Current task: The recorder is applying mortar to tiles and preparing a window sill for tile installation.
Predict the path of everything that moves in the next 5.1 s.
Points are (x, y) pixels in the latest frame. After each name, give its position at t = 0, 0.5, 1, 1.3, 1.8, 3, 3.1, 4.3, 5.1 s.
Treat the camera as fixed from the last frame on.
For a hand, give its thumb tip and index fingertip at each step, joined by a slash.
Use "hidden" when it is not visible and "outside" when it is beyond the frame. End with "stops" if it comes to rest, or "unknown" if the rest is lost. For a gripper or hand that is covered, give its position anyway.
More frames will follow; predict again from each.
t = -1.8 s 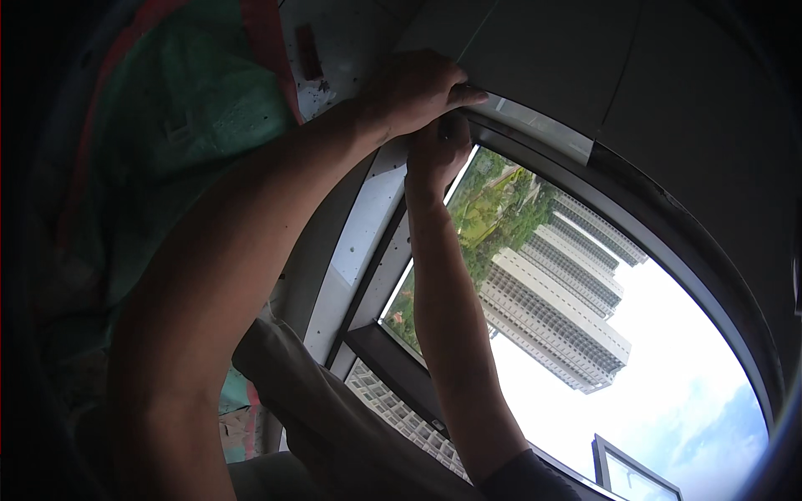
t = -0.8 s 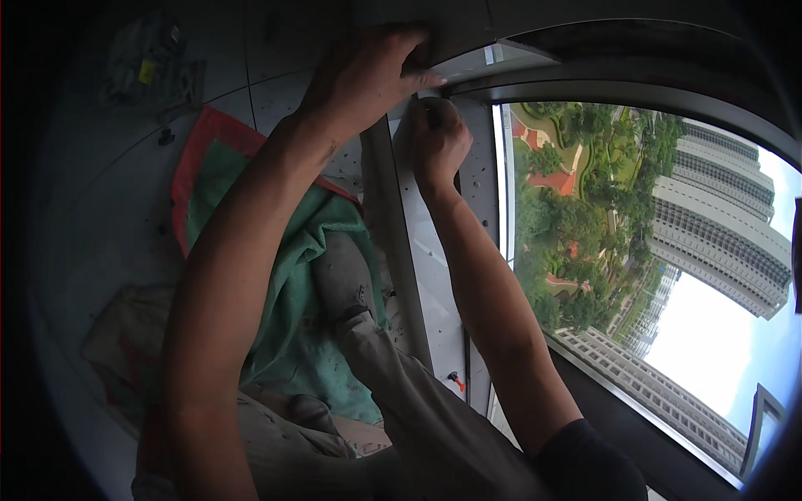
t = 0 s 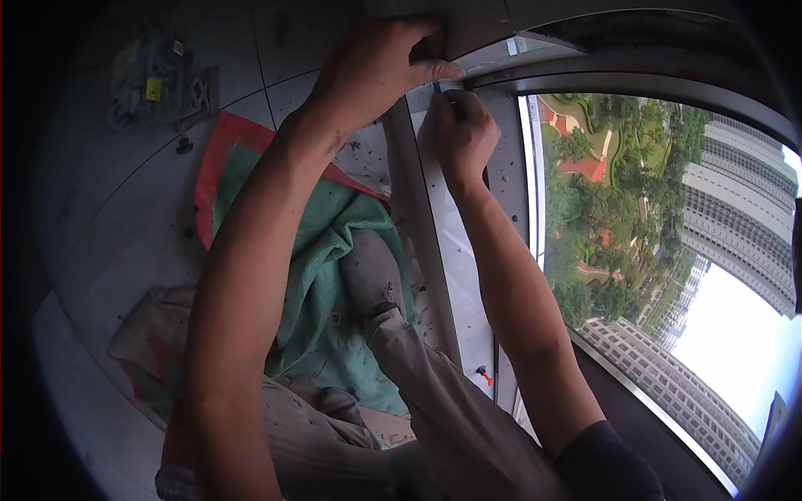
left hand: (461, 74)/(434, 50) (453, 71)/(434, 50) (453, 71)/(433, 58) (449, 73)/(426, 61) (452, 68)/(429, 56) (222, 329)/(214, 324) (216, 323)/(211, 319) (202, 291)/(200, 280) outside
right hand: (441, 99)/(450, 99) (521, 55)/(501, 82) (522, 50)/(502, 74) (519, 51)/(502, 75) (491, 62)/(490, 80) (340, 299)/(353, 294) (339, 293)/(354, 289) (409, 93)/(417, 109) (558, 422)/(551, 417)

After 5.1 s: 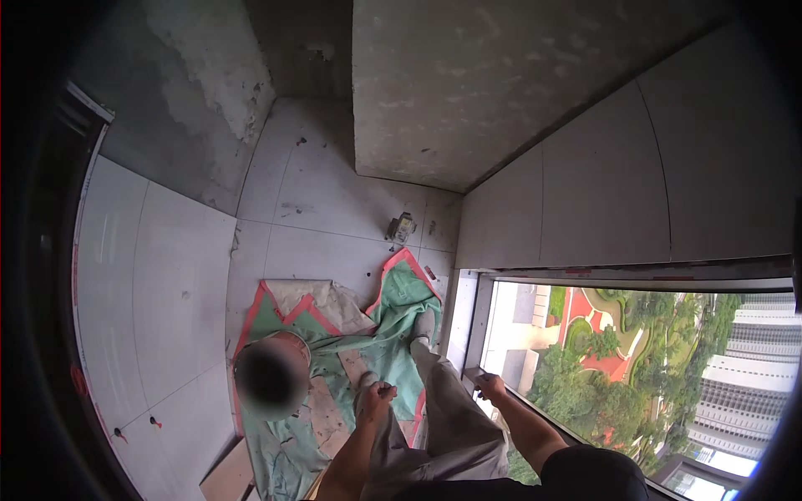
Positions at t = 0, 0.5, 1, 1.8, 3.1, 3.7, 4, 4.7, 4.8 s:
left hand: (394, 388)/(390, 389) (328, 446)/(327, 448) (353, 494)/(356, 491) outside outside outside outside outside outside
right hand: (474, 377)/(473, 381) (439, 357)/(440, 355) (312, 322)/(313, 324) (299, 481)/(300, 477) outside outside outside outside outside

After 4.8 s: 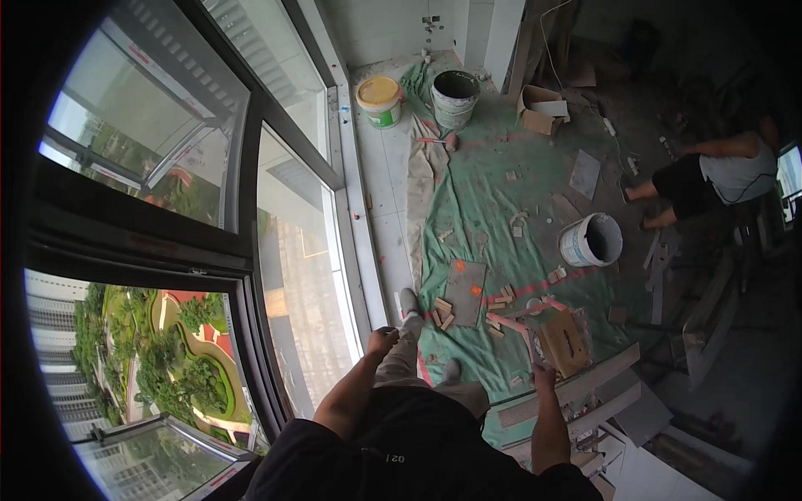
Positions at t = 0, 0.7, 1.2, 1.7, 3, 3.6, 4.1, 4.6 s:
small clear plastic bag with blue label: hidden (346, 104) (346, 104) (346, 104) (343, 95) (375, 49) (422, 71) (480, 131)
left hand: (400, 329)/(400, 331) (379, 204)/(379, 210) (359, 128)/(360, 135) (345, 101)/(345, 106) (338, 96)/(338, 95) (374, 46)/(376, 49) (426, 65)/(428, 67) (481, 126)/(484, 128)
right hand: (535, 364)/(533, 364) (465, 305)/(470, 300) (485, 103)/(484, 104) (451, 160)/(451, 163) (428, 126)/(428, 132) (423, 79)/(422, 85) (417, 74)/(431, 73) (476, 132)/(479, 140)

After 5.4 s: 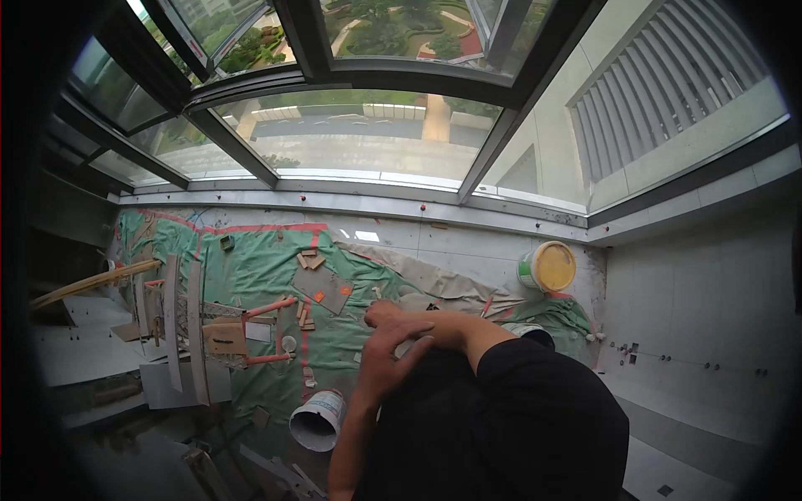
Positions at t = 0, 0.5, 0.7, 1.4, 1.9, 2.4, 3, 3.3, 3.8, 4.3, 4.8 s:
left hand: (420, 342)/(420, 329) (525, 358)/(527, 345) (520, 336)/(525, 316) (461, 231)/(459, 200) (460, 257)/(467, 220) (463, 327)/(473, 280) (480, 418)/(505, 374) (496, 420)/(518, 376) (483, 408)/(507, 361) (482, 393)/(509, 344) (498, 393)/(527, 348)
right hand: (371, 326)/(375, 322) (383, 304)/(386, 303) (377, 311)/(379, 309) (377, 297)/(380, 294) (374, 295)/(377, 293) (385, 307)/(382, 305) (372, 318)/(375, 316) (371, 320)/(374, 318) (367, 315)/(369, 313) (368, 306)/(370, 304) (377, 300)/(379, 297)

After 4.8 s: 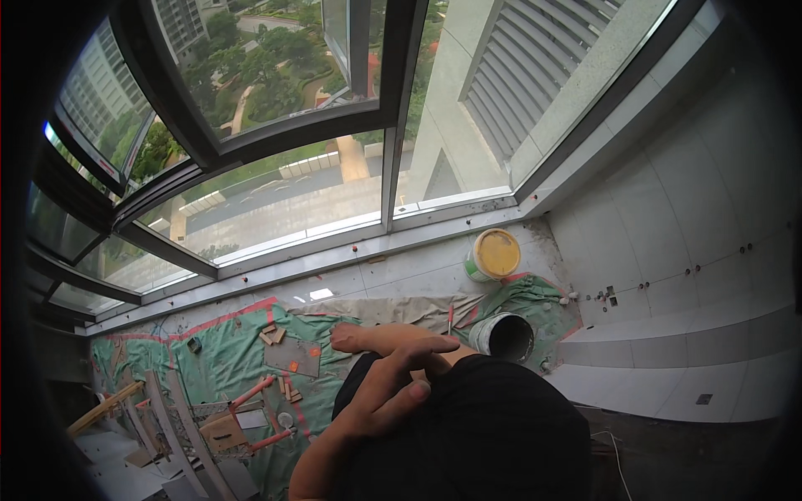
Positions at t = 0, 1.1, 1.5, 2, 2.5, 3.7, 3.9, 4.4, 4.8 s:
small clear plastic bag with blue label: hidden hidden (324, 343) (265, 365) (209, 314) (128, 322) (114, 322) (109, 337) (94, 358)
left hand: (430, 391)/(450, 341) (298, 373)/(293, 369) (288, 418)/(295, 413) (259, 368)/(260, 361) (206, 319)/(204, 318) (123, 323)/(127, 323) (111, 324)/(113, 324) (109, 339)/(110, 341) (93, 360)/(95, 362)
right hand: (339, 347)/(341, 344) (330, 350)/(336, 344) (318, 341)/(318, 337) (251, 360)/(252, 358) (198, 313)/(200, 311) (123, 318)/(125, 317) (111, 321)/(113, 320) (104, 325)/(106, 325) (95, 313)/(97, 313)

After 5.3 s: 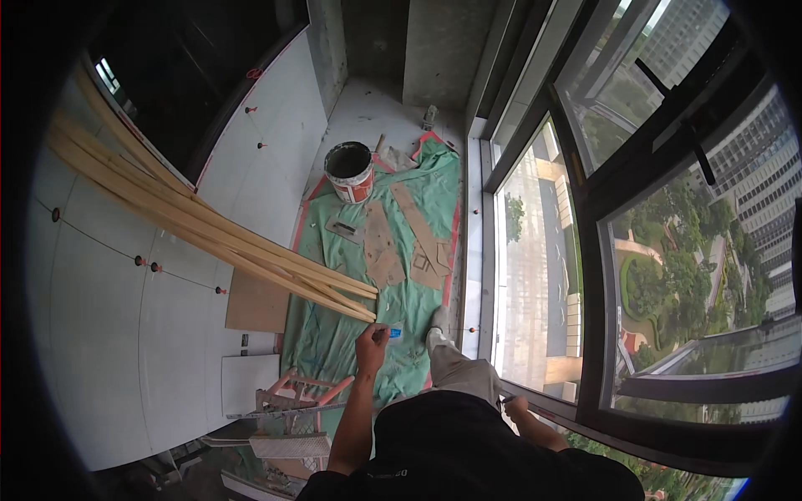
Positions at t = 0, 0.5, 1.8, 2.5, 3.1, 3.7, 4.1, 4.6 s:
small clear plastic bag with blue label: (393, 333) (403, 237) (413, 101) (445, 91) (475, 143) (472, 153) stops
left hand: (390, 332)/(386, 330) (399, 233)/(396, 234) (409, 99)/(407, 101) (439, 94)/(438, 95) (407, 138)/(406, 143) (433, 149)/(431, 153) (425, 140)/(423, 142) (408, 159)/(406, 158)
right hand: (504, 403)/(502, 400) (497, 232)/(494, 237) (471, 119)/(472, 125) (447, 92)/(447, 94) (480, 144)/(481, 148) (481, 157)/(483, 156) (459, 138)/(460, 142) (413, 124)/(413, 123)

